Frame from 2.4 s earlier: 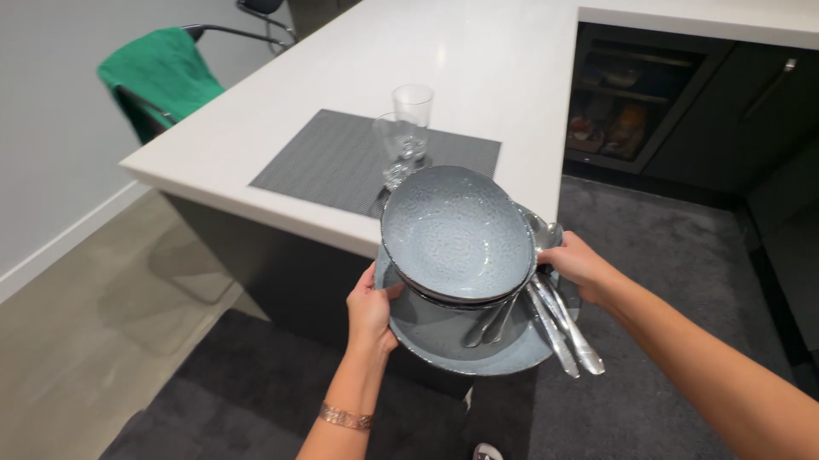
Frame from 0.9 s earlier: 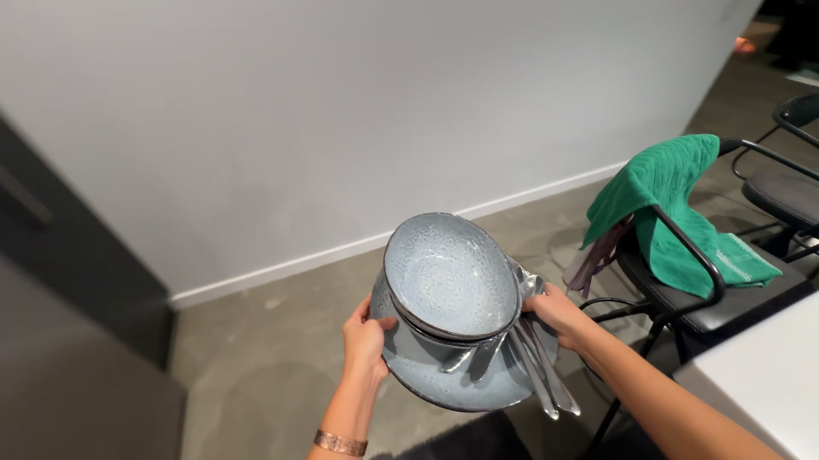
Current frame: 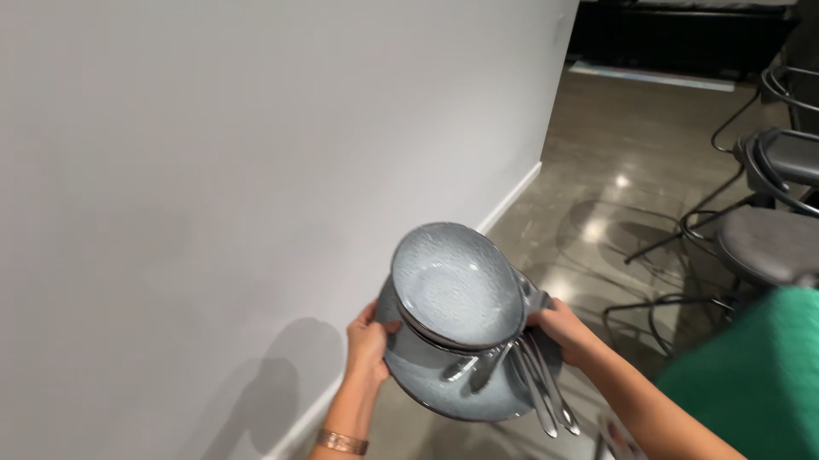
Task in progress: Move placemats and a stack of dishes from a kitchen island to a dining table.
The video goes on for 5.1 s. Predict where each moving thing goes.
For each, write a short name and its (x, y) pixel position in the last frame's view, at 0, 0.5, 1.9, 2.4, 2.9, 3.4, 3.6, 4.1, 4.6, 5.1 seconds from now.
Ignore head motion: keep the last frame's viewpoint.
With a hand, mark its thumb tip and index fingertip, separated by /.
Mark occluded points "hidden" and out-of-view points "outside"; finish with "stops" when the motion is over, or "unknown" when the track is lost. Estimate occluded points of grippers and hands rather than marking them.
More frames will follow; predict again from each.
stack of blue-grey bowls: (457, 287) (502, 198) (652, 75) (670, 50) (629, 11) outside outside outside outside outside
large blue-grey plates: (463, 364) (489, 254) (634, 112) (666, 81) (632, 38) (597, 6) outside outside outside outside
bunch of silver cutlery: (527, 358) (542, 263) (680, 117) (703, 83) (656, 40) (613, 7) outside outside outside outside
left hand: (391, 326)/(385, 296) (448, 210)/(452, 194) (612, 82)/(615, 75) (638, 61)/(639, 57) (611, 23)/(603, 20) outside outside outside outside outside
right hand: (515, 318)/(511, 307) (551, 230)/(554, 227) (687, 91)/(691, 93) (707, 58)/(707, 58) (660, 17)/(659, 18) outside outside outside outside outside

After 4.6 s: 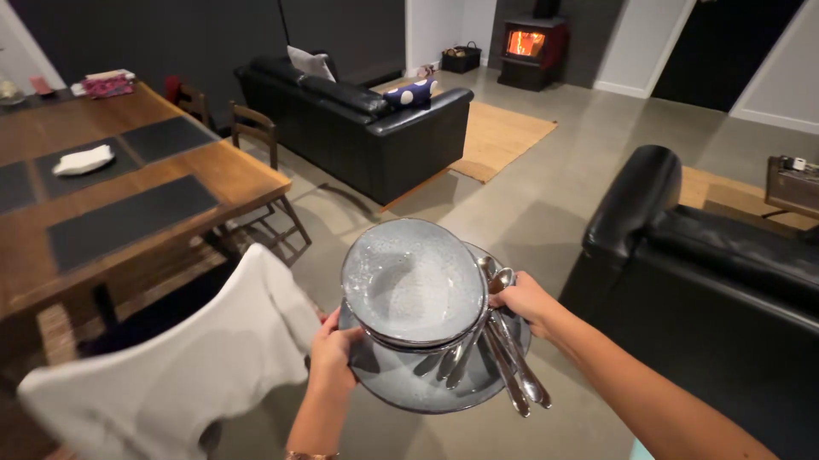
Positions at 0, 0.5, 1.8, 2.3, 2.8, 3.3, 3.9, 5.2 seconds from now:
stack of blue-grey bowls: (413, 284) (400, 218) (267, 175) (200, 199) (155, 218) (138, 221) (133, 201) (51, 212)
large blue-grey plates: (430, 360) (414, 278) (306, 192) (248, 197) (204, 203) (187, 205) (175, 185) (175, 185)
bunch of silver cutlery: (496, 337) (466, 254) (322, 156) (243, 157) (190, 167) (171, 170) (165, 152) (165, 152)
left hand: (362, 333)/(355, 303) (357, 256)/(351, 235) (264, 204)/(245, 203) (212, 218)/(192, 220) (178, 231)/(153, 237) (161, 234)/(135, 240) (132, 208)/(127, 224) (70, 217)/(53, 231)
right hand: (494, 303)/(488, 299) (460, 229)/(456, 228) (309, 160)/(305, 162) (229, 180)/(223, 181) (176, 195)/(166, 195) (157, 199)/(149, 199) (129, 189)/(115, 186) (75, 193)/(56, 194)

